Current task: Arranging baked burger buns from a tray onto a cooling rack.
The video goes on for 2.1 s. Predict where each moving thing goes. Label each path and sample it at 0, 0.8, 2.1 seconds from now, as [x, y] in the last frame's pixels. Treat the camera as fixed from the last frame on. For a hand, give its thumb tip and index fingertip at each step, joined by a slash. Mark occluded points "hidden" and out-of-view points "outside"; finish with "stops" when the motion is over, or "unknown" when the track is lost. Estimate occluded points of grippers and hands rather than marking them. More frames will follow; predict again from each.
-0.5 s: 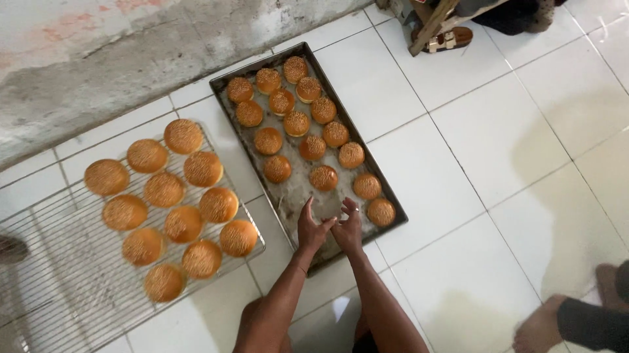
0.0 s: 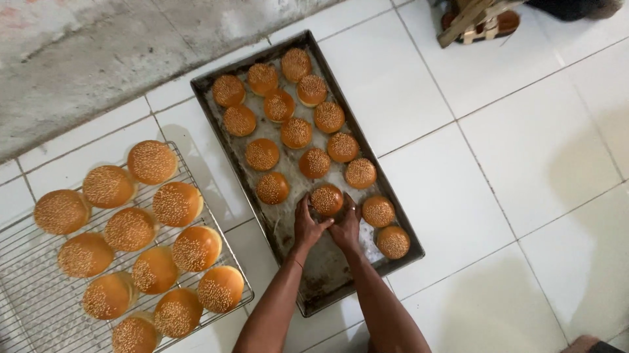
sesame burger bun: [326, 200] [327, 204] [284, 334]
left hand: [332, 219]/[307, 192] [333, 222]/[310, 200] outside/[255, 328]
right hand: [322, 218]/[346, 192] [320, 218]/[342, 197] [279, 342]/[313, 309]

